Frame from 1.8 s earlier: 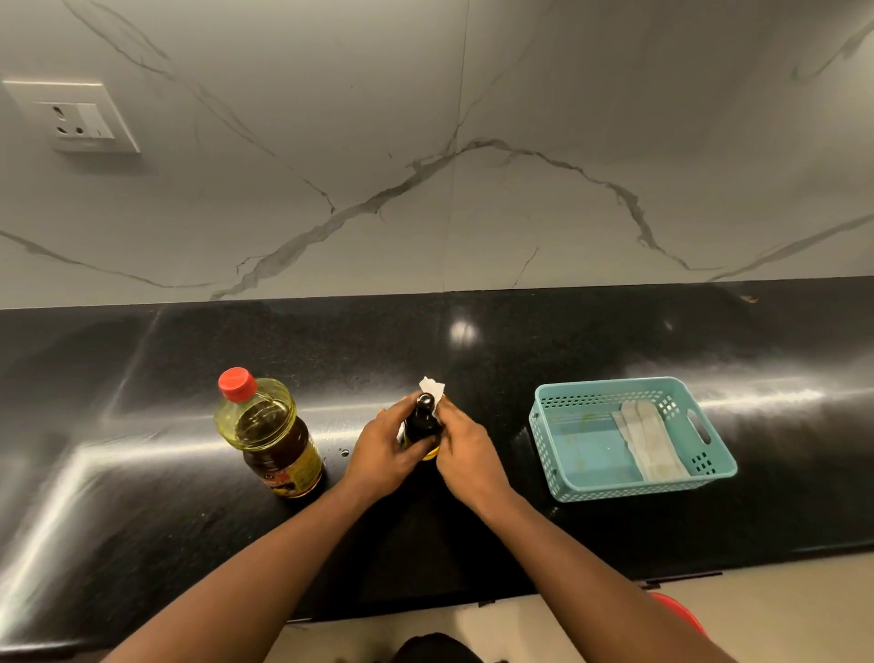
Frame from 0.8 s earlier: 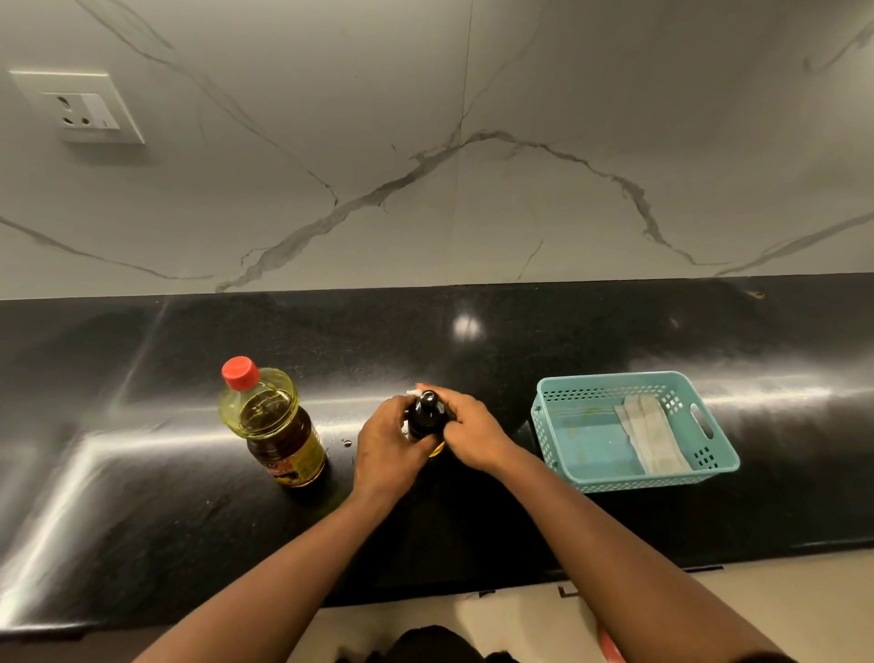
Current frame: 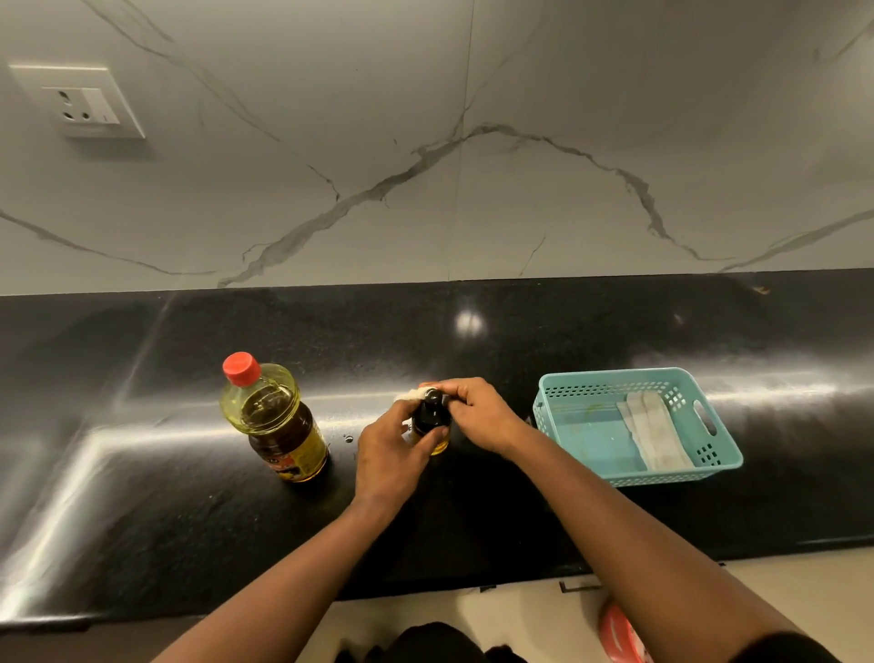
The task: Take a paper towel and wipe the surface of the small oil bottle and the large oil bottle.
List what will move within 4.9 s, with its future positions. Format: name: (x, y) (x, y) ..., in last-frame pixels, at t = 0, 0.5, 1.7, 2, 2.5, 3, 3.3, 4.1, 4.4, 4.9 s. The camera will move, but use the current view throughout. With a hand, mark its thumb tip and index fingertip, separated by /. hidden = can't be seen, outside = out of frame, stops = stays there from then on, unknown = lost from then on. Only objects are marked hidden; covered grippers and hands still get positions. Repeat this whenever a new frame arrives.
small oil bottle with black cap: (433, 420) (432, 421) (446, 422) (445, 422) (441, 430) (406, 386) (401, 381) (412, 374) (419, 385) (395, 364)
crumpled white paper towel: (414, 396) (445, 396) (434, 397) (453, 400) (466, 410) (442, 379) (431, 347) (443, 426) (441, 458) (441, 402)
left hand: (445, 432)/(426, 398) (442, 434)/(427, 400) (459, 433)/(427, 404) (461, 442)/(439, 395) (457, 453)/(449, 417) (436, 417)/(423, 381) (438, 407)/(418, 368) (430, 409)/(421, 355) (414, 430)/(441, 358) (441, 391)/(406, 344)
right hand: (451, 407)/(420, 398) (468, 422)/(439, 402) (469, 438)/(433, 397) (467, 451)/(442, 402) (454, 423)/(462, 398) (450, 402)/(449, 368) (450, 378)/(427, 353) (481, 377)/(422, 384) (453, 396)/(419, 388) (444, 394)/(435, 365)

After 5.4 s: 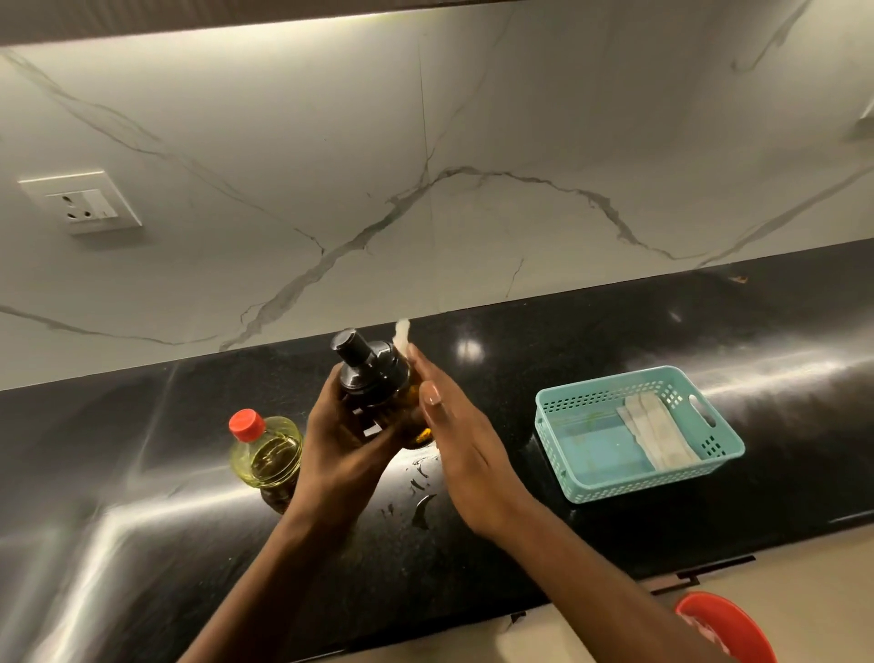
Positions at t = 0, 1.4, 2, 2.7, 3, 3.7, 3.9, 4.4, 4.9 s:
small oil bottle with black cap: (384, 388) (409, 394) (386, 377) (401, 385) (396, 387) (371, 398) (375, 413) (372, 424) (462, 411)
crumpled white paper towel: (403, 339) (451, 454) (421, 322) (436, 447) (423, 468) (422, 472) (417, 496) (442, 535) (449, 537)
left hand: (414, 414)/(390, 360) (420, 438)/(413, 375) (412, 415)/(397, 350) (419, 429)/(402, 356) (415, 423)/(396, 356) (396, 431)/(373, 367) (401, 447)/(377, 384) (398, 453)/(374, 394) (503, 444)/(474, 384)
right hand: (422, 392)/(408, 341) (456, 404)/(431, 388) (415, 414)/(415, 345) (467, 387)/(421, 386) (480, 407)/(421, 422) (458, 464)/(436, 449) (435, 484)/(425, 474) (471, 519)/(459, 506) (487, 457)/(490, 404)

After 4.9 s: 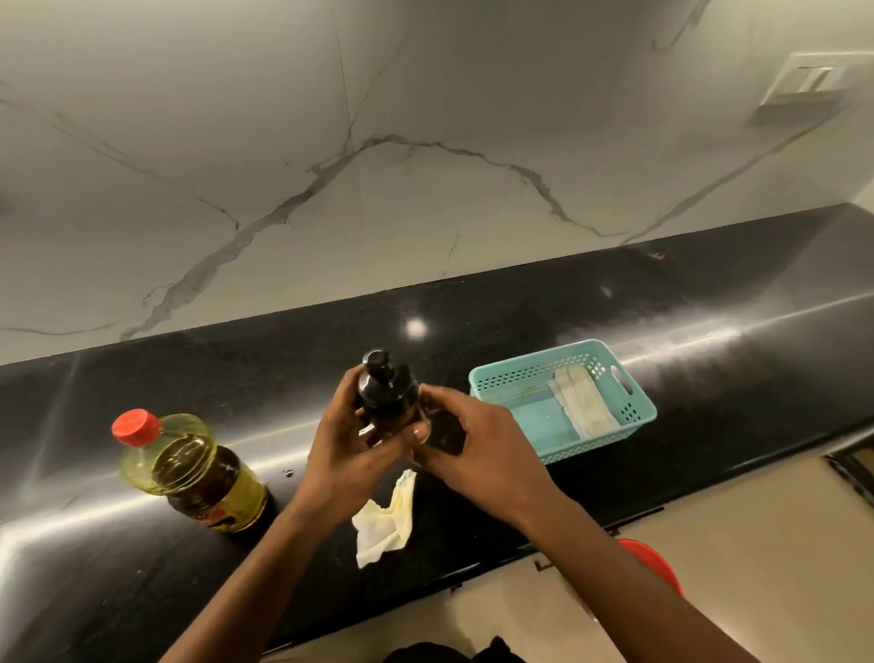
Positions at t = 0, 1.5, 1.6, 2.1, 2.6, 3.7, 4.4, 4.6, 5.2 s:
small oil bottle with black cap: (391, 398) (393, 354) stops
large oil bottle with red cap: (201, 477) (201, 477) (201, 477) (201, 477) (201, 477) (144, 455) (137, 488) (135, 472) (134, 447)
crumpled white paper towel: (385, 524) (385, 524) (385, 524) (385, 524) (355, 507) (185, 401) (276, 451) (221, 423) (297, 485)
left hand: (433, 429)/(403, 369) (404, 371)/(392, 343) (404, 372)/(393, 344) (379, 384)/(348, 357) (186, 442)/(125, 432) (74, 407)/(96, 410) outside outside/(19, 402) outside
right hand: (416, 443)/(420, 388) (402, 376)/(402, 352) (403, 377)/(403, 352) (401, 401)/(411, 360) (364, 507)/(349, 497) (171, 462)/(184, 391) (245, 525)/(274, 449) (170, 529)/(218, 431) (312, 452)/(296, 438)

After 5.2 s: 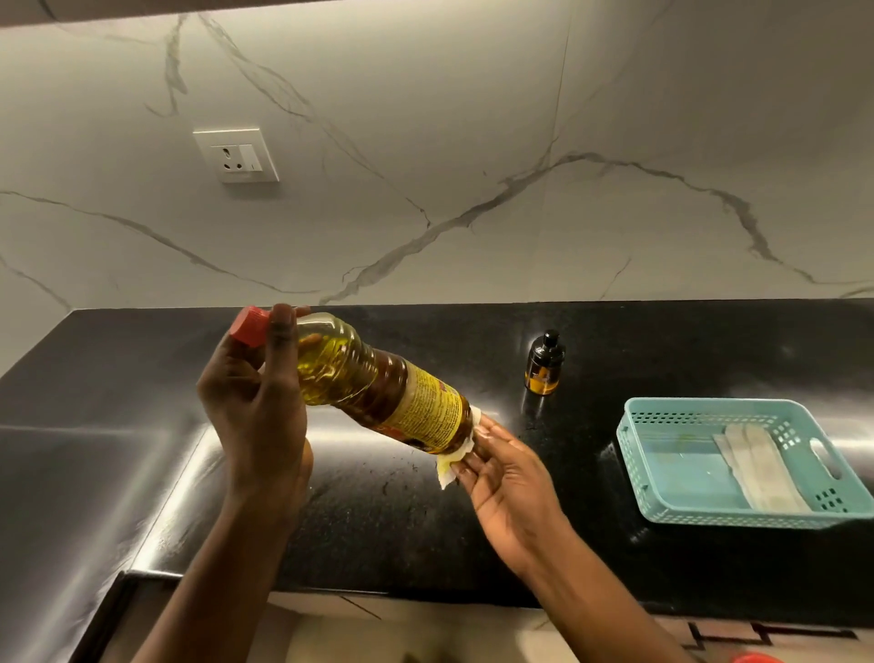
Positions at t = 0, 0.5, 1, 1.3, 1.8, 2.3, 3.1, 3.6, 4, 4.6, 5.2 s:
large oil bottle with red cap: (369, 384) (382, 387) (382, 390) (373, 378) (373, 391) (398, 402) (386, 398) (402, 408) (371, 390) (397, 417) (405, 432)
crumpled white paper towel: (457, 457) (449, 471) (456, 379) (448, 364) (464, 448) (405, 489) (430, 370) (410, 338) (398, 340) (393, 340) (421, 383)
left hand: (279, 314)/(300, 332) (311, 310)/(325, 304) (300, 313)/(322, 305) (315, 307)/(340, 304) (298, 302)/(319, 298) (323, 307)/(350, 297) (348, 336)/(365, 330) (365, 356)/(377, 348) (354, 341)/(369, 344) (353, 342)/(361, 327) (346, 346)/(368, 336)
right hand: (478, 430)/(464, 415) (469, 434)/(454, 435) (461, 413)/(453, 384) (402, 403)/(395, 342) (493, 414)/(443, 424) (471, 428)/(425, 449) (416, 403)/(416, 352) (381, 425)/(373, 350) (378, 402)/(373, 365) (403, 357)/(392, 360) (435, 387)/(413, 386)

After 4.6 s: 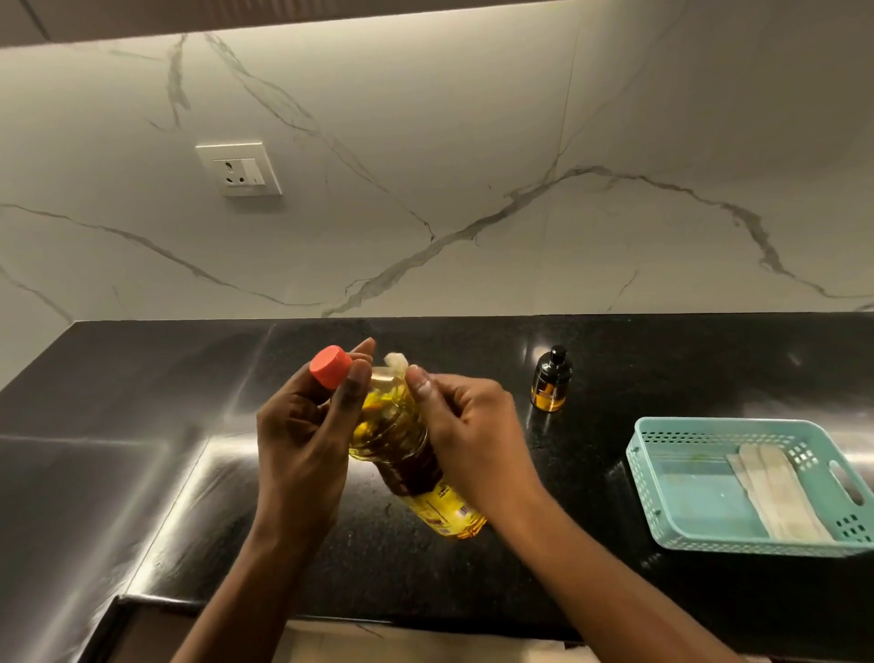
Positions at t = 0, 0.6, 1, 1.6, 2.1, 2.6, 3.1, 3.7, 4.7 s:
large oil bottle with red cap: (400, 447) (409, 464) (386, 435) (383, 424) (370, 472) (378, 492) (386, 499) (380, 463) (442, 385)
crumpled white paper towel: (396, 365) (425, 408) (451, 432) (472, 463) (410, 376) (336, 417) (330, 414) (483, 507) (492, 536)
left hand: (354, 369)/(363, 351) (347, 373)/(370, 363) (304, 353)/(327, 340) (313, 352)/(334, 343) (378, 413)/(377, 398) (378, 436)/(379, 430) (375, 435)/(381, 429) (382, 399)/(380, 383) (448, 334)/(447, 316)
right hand: (407, 384)/(395, 385) (440, 413)/(416, 411) (472, 452)/(455, 438) (473, 472)/(449, 454) (427, 371)/(419, 356) (349, 418)/(337, 384) (358, 425)/(344, 404) (492, 508)/(478, 493) (430, 441)/(445, 382)

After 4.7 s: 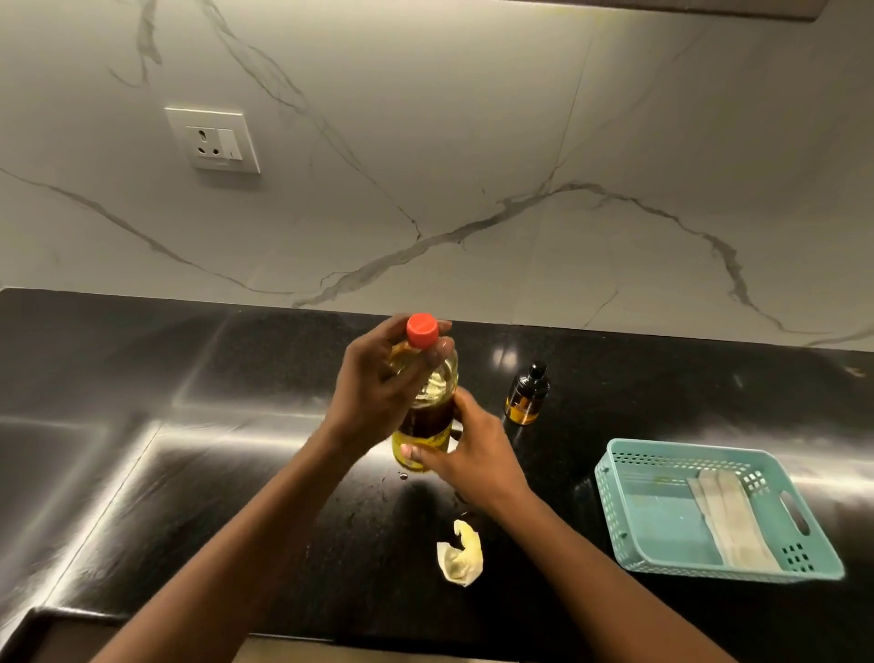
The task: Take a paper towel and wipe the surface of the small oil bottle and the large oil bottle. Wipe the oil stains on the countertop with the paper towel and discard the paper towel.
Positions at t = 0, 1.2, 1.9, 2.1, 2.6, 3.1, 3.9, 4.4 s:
large oil bottle with red cap: (425, 398) (447, 345) stops
crumpled white paper towel: (462, 556) (462, 556) (535, 540) (476, 503) (544, 484) (547, 482) (531, 442) (500, 467)
left hand: (437, 347)/(436, 326) (453, 329)/(432, 292) (295, 493)/(299, 472) (291, 493)/(296, 472) (313, 484)/(321, 461) (303, 487)/(312, 464) (304, 485)/(311, 466) (296, 486)/(304, 467)
right hand: (406, 454)/(425, 393) (452, 461)/(461, 424) (499, 571)/(547, 522) (399, 563)/(461, 513) (482, 503)/(542, 483) (504, 503)/(553, 473) (448, 471)/(502, 448) (461, 511)/(501, 469)

